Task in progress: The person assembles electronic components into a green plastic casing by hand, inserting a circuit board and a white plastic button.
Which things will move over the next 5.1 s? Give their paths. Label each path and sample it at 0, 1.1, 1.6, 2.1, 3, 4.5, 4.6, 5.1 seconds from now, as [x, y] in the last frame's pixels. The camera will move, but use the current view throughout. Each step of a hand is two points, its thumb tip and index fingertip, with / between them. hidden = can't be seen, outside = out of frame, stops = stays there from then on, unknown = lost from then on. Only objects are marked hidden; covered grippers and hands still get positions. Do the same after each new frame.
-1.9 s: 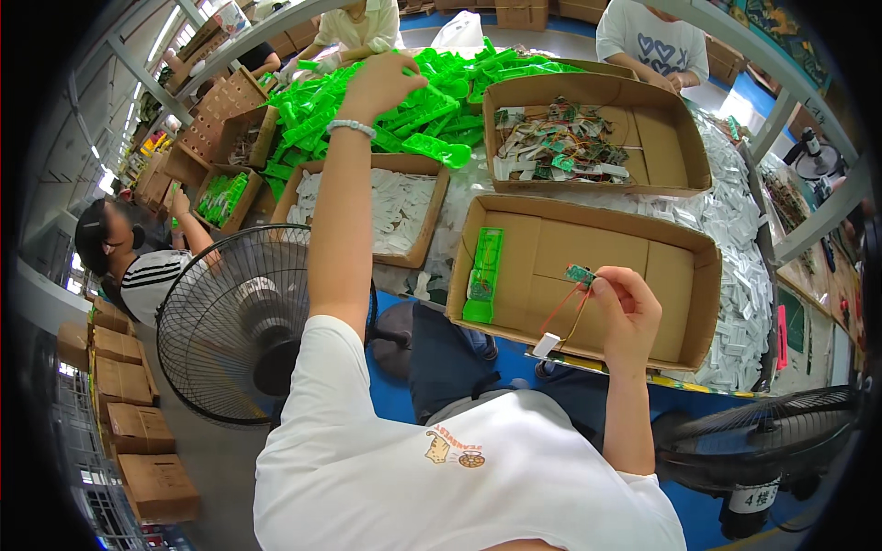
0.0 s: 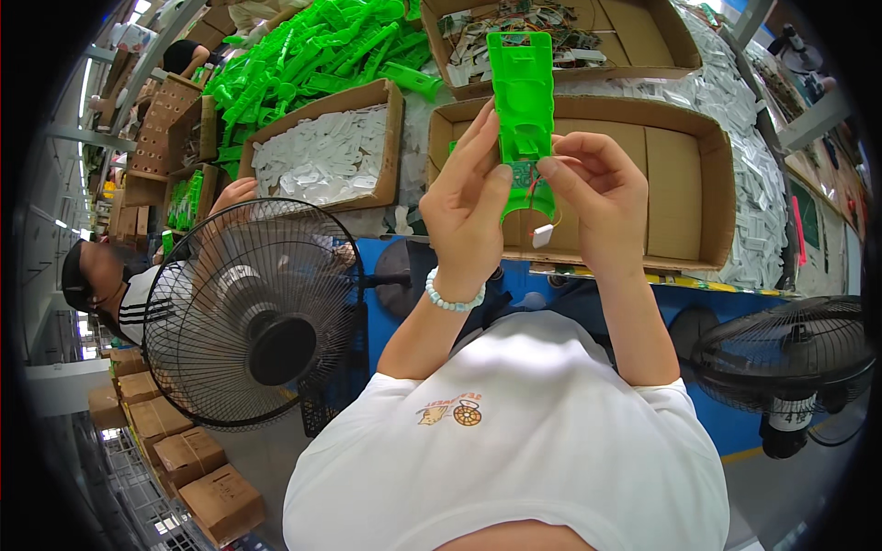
green plastic casing: [524, 121] [527, 124] [500, 119] [497, 134] [553, 191] [507, 148] [495, 147] [461, 149]
small circuit board with wires: [524, 174] [530, 178] [511, 159] [500, 184] [531, 252] [510, 192] [501, 191] [474, 194]
left hand: [506, 173]/[494, 113] [505, 174]/[489, 110] [462, 113]/[517, 98] [459, 127]/[512, 116] [499, 180]/[566, 174] [475, 141]/[497, 127] [469, 145]/[492, 127] [436, 156]/[450, 135]
right hand: [550, 160]/[554, 145] [557, 174]/[550, 151] [552, 199]/[544, 179] [592, 151]/[594, 132] [584, 121]/[579, 89] [549, 136]/[555, 95] [537, 179]/[537, 139] [486, 196]/[488, 177]

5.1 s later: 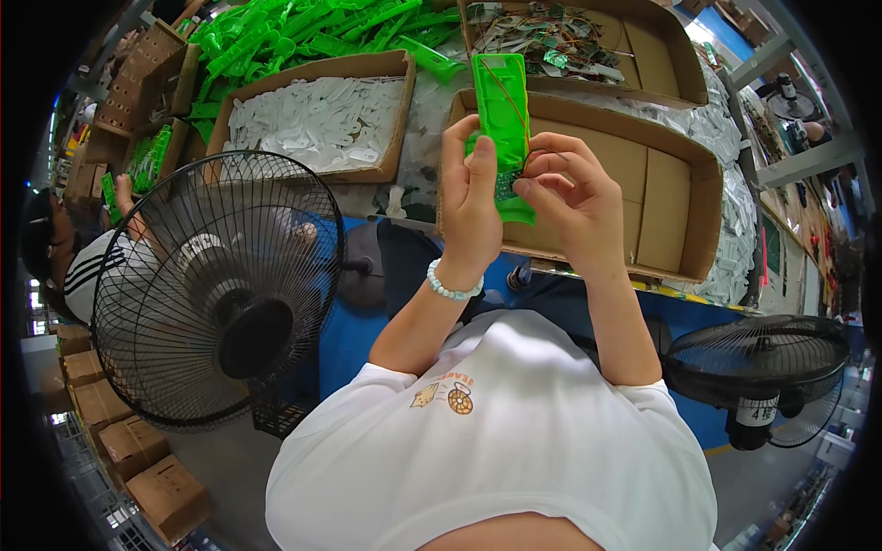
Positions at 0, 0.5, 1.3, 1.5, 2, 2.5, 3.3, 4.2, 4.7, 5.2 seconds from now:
green plastic casing: [503, 135] [448, 144] [406, 257] [378, 272] [354, 232] [471, 268] [556, 193] [556, 152] [554, 144] [544, 144]
small circuit board with wires: [509, 183] [446, 187] [408, 297] [387, 307] [372, 273] [493, 321] hidden hidden hidden hidden
white oval plastic button: hidden hidden hidden [353, 125] [428, 113] [542, 318] [573, 243] [575, 188] [565, 180] [556, 171]
left hand: [480, 136]/[489, 118] [408, 140]/[433, 120] [391, 274]/[414, 256] [364, 285]/[383, 258] [326, 236]/[357, 210] [460, 273]/[465, 225] [553, 191]/[546, 165] [545, 147]/[550, 128] [544, 139]/[552, 127] [527, 123]/[547, 113]
right hand: [520, 187]/[525, 168] [468, 198]/[469, 182] [357, 138]/[363, 123] [349, 123]/[352, 114] [428, 118]/[408, 81] [549, 322]/[542, 310] [574, 247]/[578, 216] [581, 180]/[578, 178] [569, 173]/[569, 171] [565, 188]/[564, 173]

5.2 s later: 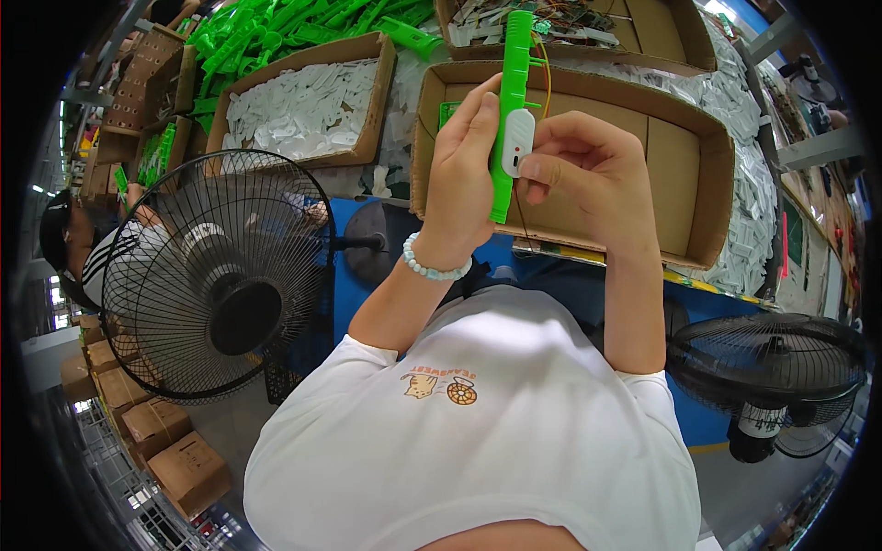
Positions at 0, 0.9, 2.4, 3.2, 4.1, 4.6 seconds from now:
green plastic casing: [509, 113] [465, 109] [486, 164] stops
small circuit board with wires: hidden [476, 149] [485, 182] stops
white oval plastic button: [518, 142] [446, 143] hidden hidden hidden hidden
small circuit board with wires: hidden hidden hidden hidden outside [617, 59]
left hand: [479, 92]/[510, 79] [409, 105]/[491, 82] [439, 181]/[438, 153] [440, 187]/[443, 160] [441, 170]/[439, 146] [489, 135]/[497, 107]
right hand: [526, 160]/[526, 143] [491, 203]/[524, 150] [531, 109]/[548, 99] outside outside [629, 62]/[625, 50]

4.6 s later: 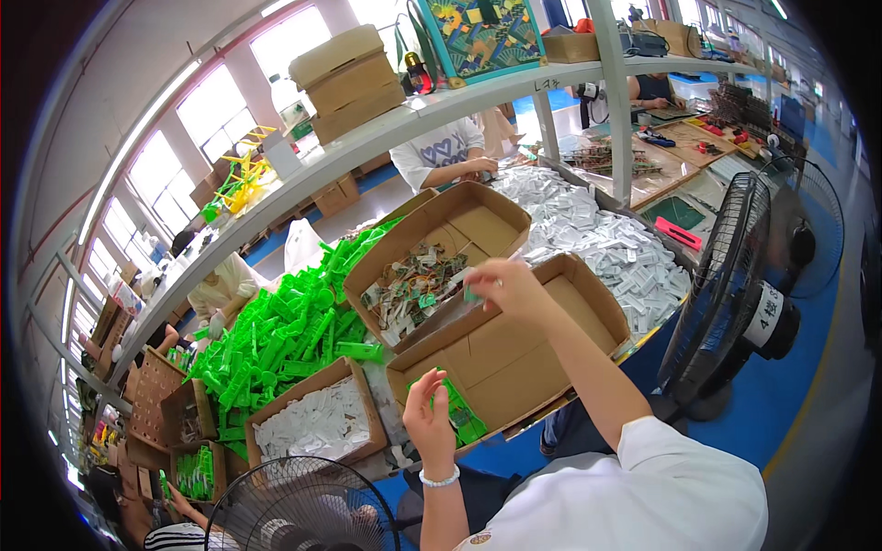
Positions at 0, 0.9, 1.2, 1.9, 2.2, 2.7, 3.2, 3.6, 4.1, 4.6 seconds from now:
small circuit board with wires: [471, 292] [482, 375] [481, 372] [491, 358] [489, 356] [492, 358] [487, 363] [488, 365] [491, 356] [490, 351]
left hand: [441, 388]/[435, 370] [475, 384]/[473, 372] [472, 378]/[473, 372] [380, 479]/[369, 449] [352, 472]/[340, 457] [362, 454]/[346, 438] [402, 405]/[388, 386] [384, 459]/[371, 437] [444, 414]/[418, 405] [442, 413]/[422, 403]
right hand: [477, 288]/[471, 282] [493, 368]/[490, 361] [494, 365]/[493, 359] [502, 353]/[500, 348] [499, 350]/[498, 345] [502, 352]/[501, 349] [497, 357]/[495, 353] [497, 359]/[495, 354] [500, 349]/[499, 343] [499, 344]/[498, 339]

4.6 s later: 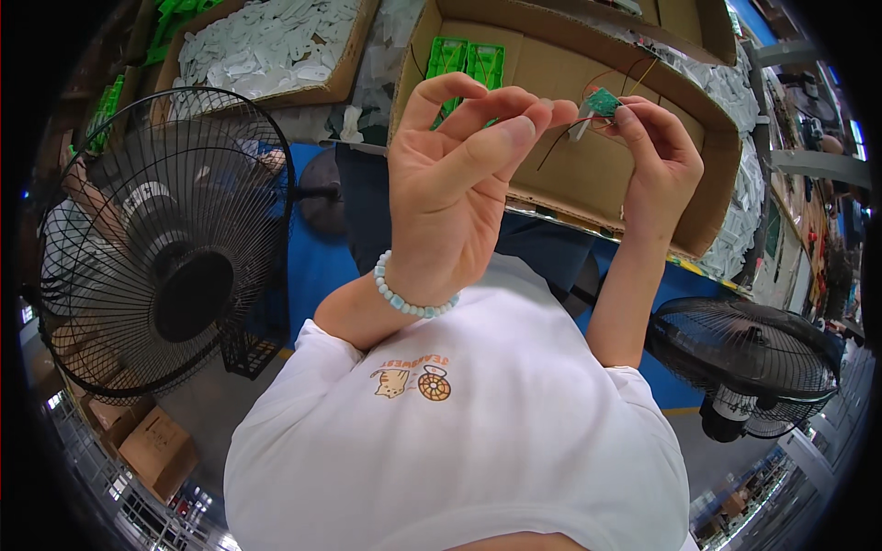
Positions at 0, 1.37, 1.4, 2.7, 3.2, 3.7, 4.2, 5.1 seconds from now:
small circuit board with wires: [602, 103] [564, 98] [559, 95] [579, 28] outside outside outside [542, 13]
left hand: [503, 132]/[484, 87] [527, 94]/[539, 72] [519, 89]/[530, 68] outside [526, 9]/outside outside outside outside
right hand: [624, 112]/[626, 104] [587, 110]/[587, 92] [583, 107]/[583, 90] [626, 47]/[618, 31] outside outside [579, 3]/outside [582, 16]/[577, 10]

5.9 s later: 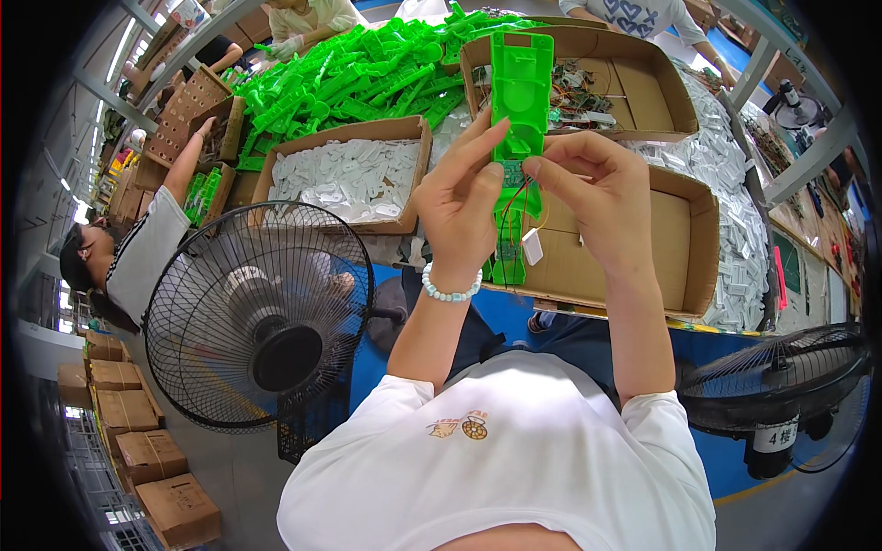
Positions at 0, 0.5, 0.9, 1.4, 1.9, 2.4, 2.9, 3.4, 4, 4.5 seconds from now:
small circuit board with wires: [511, 174] [521, 174] [520, 178] [531, 190] [530, 197] [530, 201] [529, 206] [532, 214] [542, 198] [550, 213]
green plastic casing: [518, 127] [523, 128] [519, 131] [531, 137] [530, 143] [538, 142] [536, 144] [544, 149] [555, 144] [576, 149]
left hand: [495, 169]/[500, 122] [502, 168]/[503, 120] [488, 166]/[492, 119] [491, 182]/[505, 129] [490, 192]/[501, 133] [544, 198]/[520, 140] [544, 201]/[511, 148] [550, 206]/[519, 157] [522, 192]/[530, 146] [535, 203]/[550, 159]
right hand: [535, 166]/[541, 162] [548, 165]/[549, 153] [552, 176]/[548, 162] [558, 186]/[561, 177] [559, 194]/[562, 192] [567, 203]/[571, 200] [571, 207]/[571, 203] [573, 214]/[574, 208] [558, 192]/[598, 178] [561, 202]/[603, 193]

